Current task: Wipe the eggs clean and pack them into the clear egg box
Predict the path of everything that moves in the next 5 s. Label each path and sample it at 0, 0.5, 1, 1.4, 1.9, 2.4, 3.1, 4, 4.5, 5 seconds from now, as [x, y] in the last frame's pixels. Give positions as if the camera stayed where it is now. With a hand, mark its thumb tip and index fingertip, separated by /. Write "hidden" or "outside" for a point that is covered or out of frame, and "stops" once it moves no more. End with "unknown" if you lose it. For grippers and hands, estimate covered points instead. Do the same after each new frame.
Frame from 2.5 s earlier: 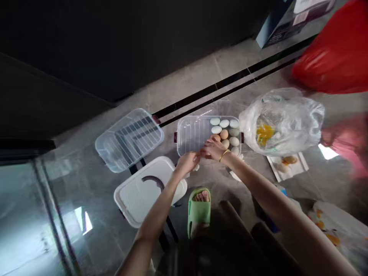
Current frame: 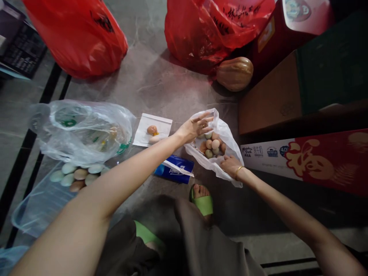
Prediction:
large brown egg: hidden hidden hidden [221, 160] [202, 176] [140, 174] [128, 171] [133, 177] [126, 178] [133, 176]
crumpled white tissue: hidden hidden hidden hidden [199, 194] [155, 190] [142, 164] [145, 161] [132, 178] [145, 165]
white plastic bag of eggs: [216, 146] [213, 151] [217, 151] [215, 152] stops
left hand: [201, 140]/[216, 135] [204, 146]/[210, 131] [212, 155]/[216, 159] [216, 152]/[215, 152] [193, 199]/[189, 155] [151, 185]/[133, 164] [136, 176]/[120, 163] [136, 185]/[117, 171] [134, 180]/[120, 166] [134, 184]/[116, 169]

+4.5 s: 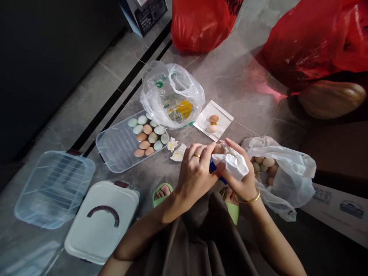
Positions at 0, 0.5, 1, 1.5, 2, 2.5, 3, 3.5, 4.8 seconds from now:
large brown egg: [220, 157] [225, 159] [227, 159] [219, 155] [221, 153] [219, 155] [214, 153] [163, 150] [116, 165]
crumpled white tissue: [232, 161] [235, 153] [226, 145] [216, 142] [214, 147] [210, 157] [204, 146] [169, 163] [173, 160]
left hand: [220, 161]/[218, 144] [227, 167]/[223, 146] [229, 166]/[229, 147] [205, 147]/[212, 140] [215, 153]/[216, 142] [209, 146]/[214, 151] [206, 144]/[208, 148] [167, 154]/[172, 159] [171, 157]/[178, 160]
right hand: [222, 166]/[226, 142] [232, 149]/[221, 151] [240, 149]/[214, 150] [209, 164]/[219, 148] [216, 155]/[223, 148] [211, 162]/[222, 149] [208, 160]/[213, 147] [164, 158]/[162, 144] [187, 134]/[187, 130]

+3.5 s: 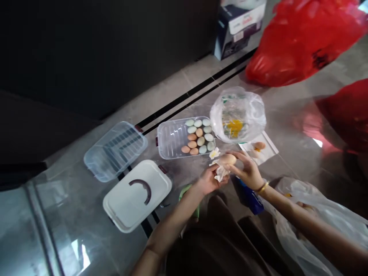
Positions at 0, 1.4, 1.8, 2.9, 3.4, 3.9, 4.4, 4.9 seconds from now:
large brown egg: [228, 159] [165, 151] stops
pale beige egg: hidden hidden hidden [308, 209] [269, 175] [261, 171] [254, 172] [247, 172]
crumpled white tissue: [221, 171] [227, 171] [302, 236] [306, 208] [265, 169] [252, 167] [252, 169] [244, 164]
left hand: [222, 163]/[224, 168] [229, 167]/[230, 172] [307, 243]/[297, 233] [306, 213]/[316, 205] [261, 167]/[262, 161] [256, 163]/[256, 164] [254, 168]/[258, 163] [247, 161]/[250, 162]
right hand: [226, 166]/[226, 154] [262, 157]/[256, 152] unknown

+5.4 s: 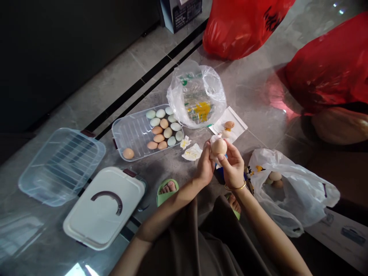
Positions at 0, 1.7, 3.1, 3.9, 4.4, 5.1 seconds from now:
pale beige egg: [219, 147] [228, 155] [228, 155] [224, 159] [228, 154] [225, 155]
crumpled white tissue: [215, 141] hidden [228, 164] [229, 162] [229, 161] [221, 167]
left hand: [212, 146]/[218, 139] [226, 160]/[227, 145] [226, 162]/[226, 147] [220, 151]/[224, 151] [226, 162]/[226, 147] [223, 158]/[224, 147]

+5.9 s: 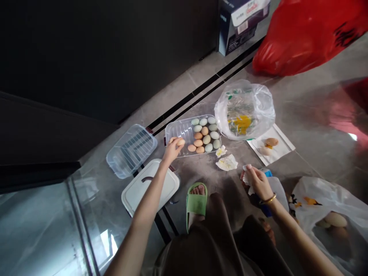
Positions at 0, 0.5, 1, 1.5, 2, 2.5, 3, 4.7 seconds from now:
pale beige egg: [180, 143] [180, 150] [180, 152] [180, 152] hidden hidden hidden hidden
crumpled white tissue: [248, 176] [248, 177] [246, 165] hidden hidden hidden hidden hidden
left hand: [183, 145]/[183, 139] [182, 153]/[183, 148] [214, 161]/[215, 148] unknown
right hand: [247, 165]/[243, 177] [247, 168]/[244, 176] [245, 163]/[243, 163] unknown

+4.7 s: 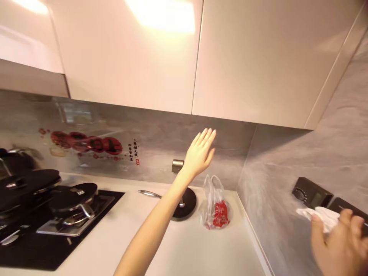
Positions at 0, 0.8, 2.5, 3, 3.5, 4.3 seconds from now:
crumpled white tissue: [320, 217] outside outside hidden hidden hidden
left hand: [209, 151]/[212, 134] outside outside outside unknown
right hand: [313, 216]/[346, 208] outside outside unknown

